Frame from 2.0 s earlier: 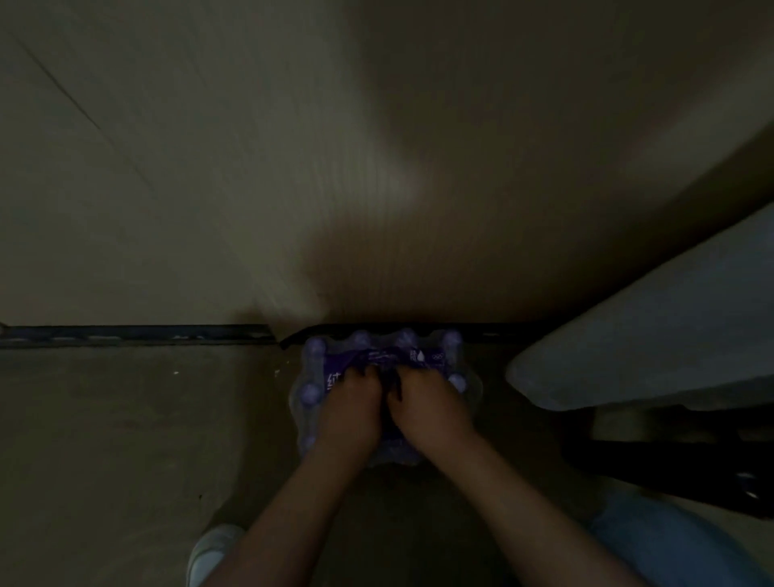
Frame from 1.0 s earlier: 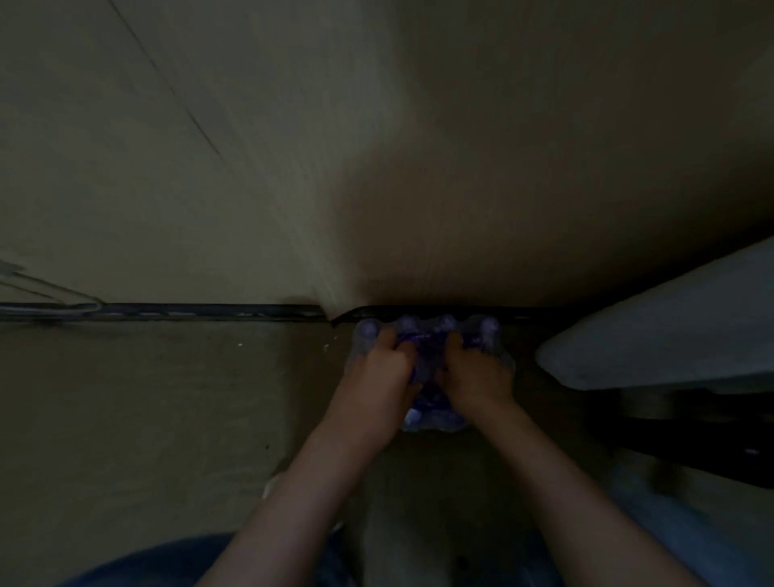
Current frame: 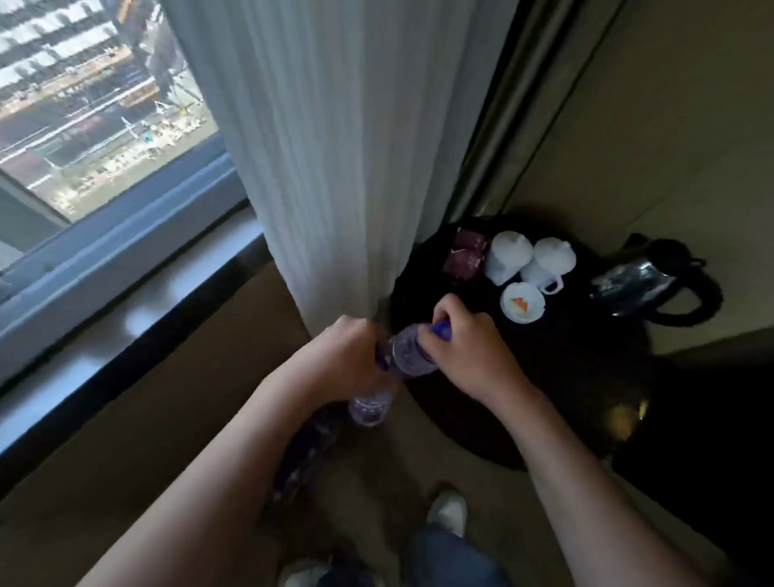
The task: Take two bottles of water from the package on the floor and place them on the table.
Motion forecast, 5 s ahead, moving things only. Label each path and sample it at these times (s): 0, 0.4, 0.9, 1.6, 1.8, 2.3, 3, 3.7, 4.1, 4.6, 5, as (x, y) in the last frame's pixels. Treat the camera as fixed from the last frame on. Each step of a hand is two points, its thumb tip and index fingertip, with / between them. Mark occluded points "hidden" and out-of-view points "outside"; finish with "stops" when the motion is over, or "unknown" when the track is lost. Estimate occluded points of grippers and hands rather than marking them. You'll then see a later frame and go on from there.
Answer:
water bottle with purple cap and label: (374, 390) (499, 337) (509, 329) (503, 327) (502, 324) (499, 329) (524, 334) (686, 108) (618, 162) (595, 192) (598, 194)
water bottle with purple cap and label: (415, 347) (560, 335) (565, 351) (562, 349) (565, 350) (564, 356) (581, 348) outside (660, 177) (627, 205) (630, 205)
left hand: (393, 379)/(377, 361) (504, 334)/(500, 323) (545, 314)/(521, 302) (529, 315)/(514, 293) (521, 315)/(515, 296) (528, 323)/(515, 303) (559, 317)/(531, 310) (733, 57)/(717, 73) (645, 142)/(637, 140) (616, 175)/(617, 171) (621, 183)/(621, 175)
right hand: (418, 330)/(439, 331) (559, 311)/(576, 314) (561, 330)/(574, 322) (560, 339)/(567, 315) (553, 335)/(568, 319) (557, 354)/(564, 311) (559, 334)/(574, 328) (749, 105)/(760, 111) (639, 171)/(657, 163) (614, 191)/(627, 189) (616, 198)/(628, 192)

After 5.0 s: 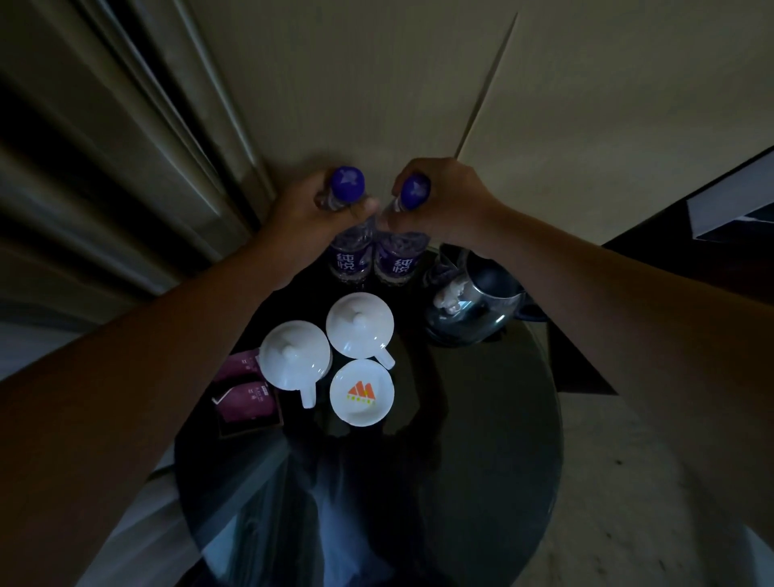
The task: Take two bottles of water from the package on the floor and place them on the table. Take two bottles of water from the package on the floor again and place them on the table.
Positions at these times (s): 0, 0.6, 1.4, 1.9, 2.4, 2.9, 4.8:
water bottle with purple cap and label: (402, 236) (400, 246) (401, 250) stops
left hand: (372, 200)/(366, 188) (378, 217)/(371, 204) (390, 229)/(366, 219) (338, 268)/(295, 172) outside outside outside
right hand: (380, 224)/(395, 198) (374, 239)/(391, 207) (379, 243)/(391, 209) (378, 174)/(423, 135) outside outside outside

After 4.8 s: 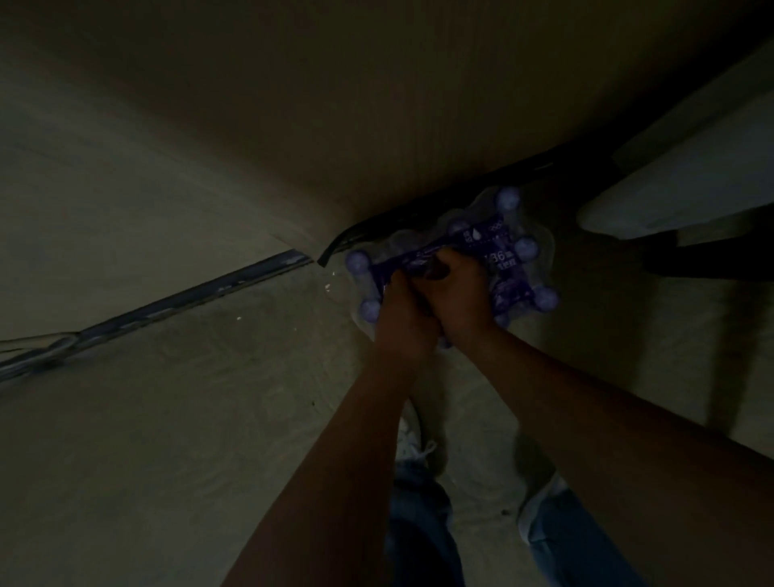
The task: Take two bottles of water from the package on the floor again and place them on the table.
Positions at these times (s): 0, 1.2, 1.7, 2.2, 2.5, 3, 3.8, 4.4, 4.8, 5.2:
left hand: (437, 308)/(418, 271) (450, 289)/(442, 263) unknown
right hand: (411, 275)/(419, 281) (473, 268)/(470, 265) outside unknown

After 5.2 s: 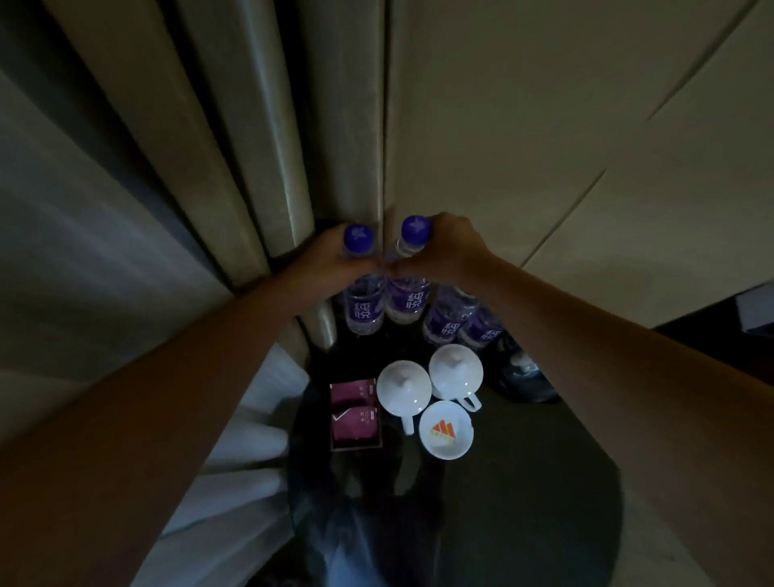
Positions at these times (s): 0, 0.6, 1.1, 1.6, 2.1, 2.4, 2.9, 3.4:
water bottle with purple cap and label: (362, 283) (367, 297) (366, 306) (372, 309) (371, 305) (372, 305) (379, 320) (379, 320)
water bottle with purple cap and label: (409, 274) (407, 304) (405, 313) (407, 310) (407, 310) (412, 305) (416, 306) (419, 307)
left hand: (391, 269)/(388, 248) (384, 290)/(385, 272) (384, 301)/(390, 281) (388, 315)/(388, 288) (377, 315)/(388, 284) (393, 304)/(386, 262) (429, 302)/(425, 276) (426, 304)/(427, 253)
right hand: (381, 270)/(405, 252) (387, 306)/(407, 273) (398, 313)/(397, 266) (409, 316)/(403, 275) (414, 324)/(400, 277) (449, 316)/(439, 265) (461, 309)/(455, 275) (477, 315)/(478, 260)

